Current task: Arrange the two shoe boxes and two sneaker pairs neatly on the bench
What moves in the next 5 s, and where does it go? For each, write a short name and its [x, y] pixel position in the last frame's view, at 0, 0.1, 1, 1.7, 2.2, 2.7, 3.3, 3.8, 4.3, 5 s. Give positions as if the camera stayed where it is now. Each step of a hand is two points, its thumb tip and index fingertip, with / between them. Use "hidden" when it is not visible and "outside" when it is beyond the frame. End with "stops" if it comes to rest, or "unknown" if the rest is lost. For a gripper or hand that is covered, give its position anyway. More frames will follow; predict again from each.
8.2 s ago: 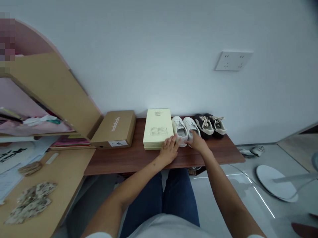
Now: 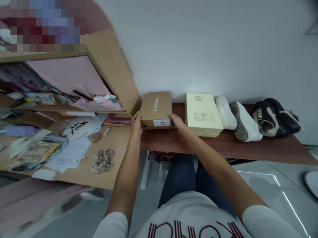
pale yellow shoe box: [203, 114] [203, 114] [203, 114] [201, 114] [197, 111] [198, 109] [200, 110] [206, 110] [196, 112] [190, 116]
left hand: [141, 114]/[139, 111] [141, 115]/[140, 112] [151, 112]/[145, 106] [186, 120]/[188, 120] [184, 113]/[184, 114] [197, 114]/[194, 108] [186, 118]/[192, 121] [188, 123]/[188, 124] [183, 122]/[179, 119] [180, 124]/[175, 120]
right hand: [169, 115]/[167, 116] [169, 117]/[167, 118] [178, 117]/[181, 108] [213, 118]/[212, 116] [212, 117]/[213, 113] unknown

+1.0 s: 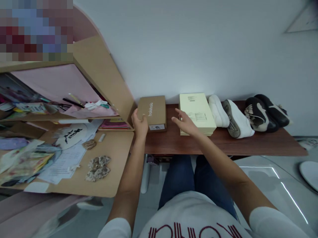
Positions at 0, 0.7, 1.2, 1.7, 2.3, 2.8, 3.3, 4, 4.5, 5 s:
pale yellow shoe box: [197, 113] [195, 114] [191, 112] [190, 110] [193, 110] [199, 110] [189, 112] [184, 116] [182, 115] [181, 114]
left hand: [145, 116]/[138, 110] [180, 121]/[182, 121] [178, 115]/[178, 115] [190, 115]/[186, 109] [180, 120]/[186, 122] [183, 124]/[183, 125] [177, 123]/[174, 120] [174, 125]/[169, 122] [172, 124]/[167, 121] [171, 122]/[167, 120]
right hand: [172, 119]/[174, 110] [206, 117]/[206, 115] [205, 117]/[207, 113] unknown

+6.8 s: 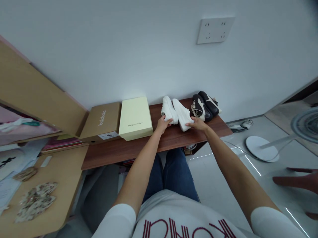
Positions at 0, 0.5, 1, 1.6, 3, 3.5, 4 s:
white sneaker: [169, 110] [161, 108] [158, 111] [157, 112] stops
white sneaker: [182, 114] [176, 110] [173, 108] [170, 111] stops
black sneaker with cream laces: [200, 108] [200, 108] [200, 108] [200, 108] [200, 108] [199, 107] [187, 104]
left hand: [173, 119]/[170, 117] [169, 120]/[166, 115] [167, 122]/[166, 119] [165, 122]/[165, 119] [202, 125]/[197, 118] [205, 120]/[202, 121] [198, 115]/[194, 114]
right hand: [184, 125]/[186, 122] [177, 122]/[180, 117] [173, 121]/[174, 117] [169, 121]/[169, 118] [214, 110]/[222, 107] [211, 110]/[214, 111] unknown

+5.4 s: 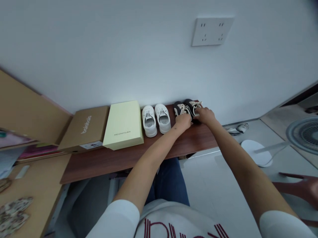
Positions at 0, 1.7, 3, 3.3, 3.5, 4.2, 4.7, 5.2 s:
brown cardboard shoe box: [85, 129] [81, 128] [80, 134] stops
white sneaker: [150, 121] [150, 121] [150, 121] [150, 121] [149, 122] [155, 117] stops
white sneaker: [162, 118] [162, 118] [162, 118] [163, 118] [164, 118] [173, 121] stops
black sneaker with cream laces: [181, 111] [183, 114] [183, 114] [183, 114] [183, 114] [183, 114] [187, 108] [192, 118]
black sneaker with cream laces: [194, 108] [195, 112] [195, 112] [195, 112] [195, 112] [195, 112] [204, 105] [202, 106]
left hand: [192, 124]/[188, 119] [68, 138]/[38, 141] [136, 138]/[136, 127] [140, 146]/[147, 141] [148, 144]/[154, 137] [153, 128]/[150, 124] [193, 115]/[192, 114] [183, 131]/[177, 120]
right hand: [195, 118]/[195, 113] [92, 142]/[107, 133] [129, 146]/[124, 150] [159, 134]/[161, 130] [161, 129]/[164, 123] [186, 129]/[190, 126] [208, 110]/[209, 112] [207, 114]/[215, 113]

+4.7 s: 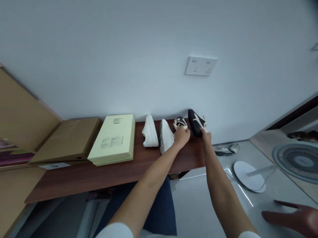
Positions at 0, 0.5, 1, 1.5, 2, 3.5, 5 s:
pale yellow shoe box: [113, 139] [113, 139] [113, 139] [113, 139] [124, 138] stops
brown cardboard shoe box: [67, 141] [67, 141] [67, 141] [67, 141] [67, 141] [77, 142] [67, 137]
white sneaker: [166, 136] [166, 136] [170, 136] [172, 141] stops
black sneaker with cream laces: [180, 124] [185, 134] stops
left hand: [186, 132]/[185, 131] [175, 147]/[171, 135] [160, 138]/[152, 130] [131, 155]/[124, 145] [111, 151]/[106, 148] [47, 145]/[57, 145] [32, 142]/[47, 140]
right hand: [200, 128]/[201, 129] [199, 132]/[206, 131] [164, 153]/[170, 142] [143, 155]/[153, 142] [131, 150]/[141, 140] [84, 137]/[105, 130] [77, 144]/[94, 138]

